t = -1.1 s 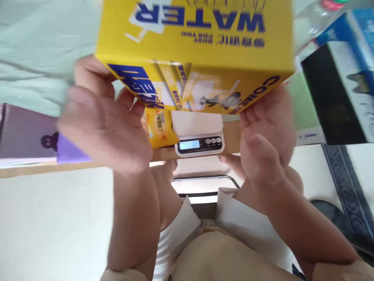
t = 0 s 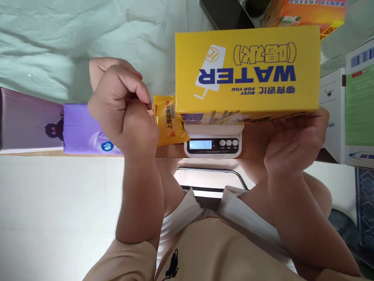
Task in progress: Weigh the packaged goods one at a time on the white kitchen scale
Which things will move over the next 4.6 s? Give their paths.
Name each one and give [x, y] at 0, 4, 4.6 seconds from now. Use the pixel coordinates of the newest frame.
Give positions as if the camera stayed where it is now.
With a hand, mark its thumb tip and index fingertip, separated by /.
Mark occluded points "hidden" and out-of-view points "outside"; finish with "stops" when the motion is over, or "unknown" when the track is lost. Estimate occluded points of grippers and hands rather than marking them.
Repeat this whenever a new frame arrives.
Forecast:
left hand: [147, 105]/[150, 105] outside outside

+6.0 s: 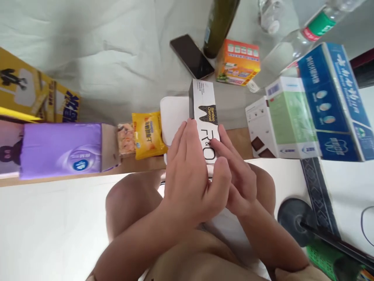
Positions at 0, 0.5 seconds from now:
black and white R&O toothpaste box: [205, 121] [183, 122]
left hand: [223, 159]/[206, 120] [162, 113]/[170, 113]
right hand: [216, 177]/[221, 138] [225, 151]/[213, 127]

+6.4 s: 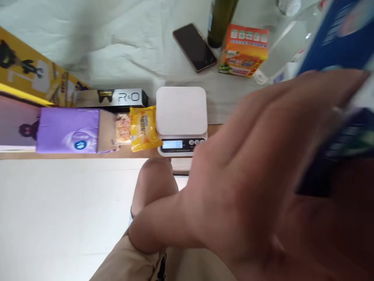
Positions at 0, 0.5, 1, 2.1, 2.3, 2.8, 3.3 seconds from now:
blue Yunnan Baiyao toothpaste box: hidden [170, 81] [171, 98] [171, 98] [171, 98] [171, 98] [157, 91]

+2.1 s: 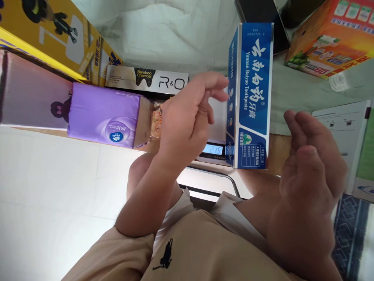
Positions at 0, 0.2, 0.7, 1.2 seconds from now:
blue Yunnan Baiyao toothpaste box: [251, 95] [251, 95] [251, 95] [221, 78]
left hand: [217, 91]/[235, 98] [209, 95]/[223, 109] [218, 99]/[208, 130] [209, 107]/[200, 124]
right hand: [296, 151]/[305, 115] [298, 150]/[302, 113] [262, 126]/[286, 80] [232, 107]/[241, 58]

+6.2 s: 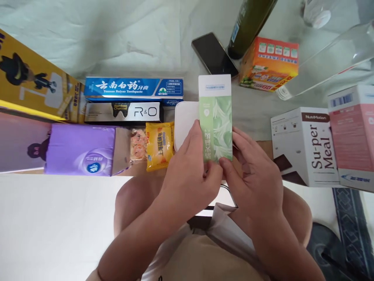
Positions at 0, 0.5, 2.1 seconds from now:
light green and white box: [216, 121] [210, 130] [210, 130]
left hand: [211, 162]/[210, 123] [185, 128]/[175, 109] [147, 126]/[161, 159]
right hand: [222, 158]/[223, 131] [233, 154]/[236, 130] [206, 153]/[211, 122]

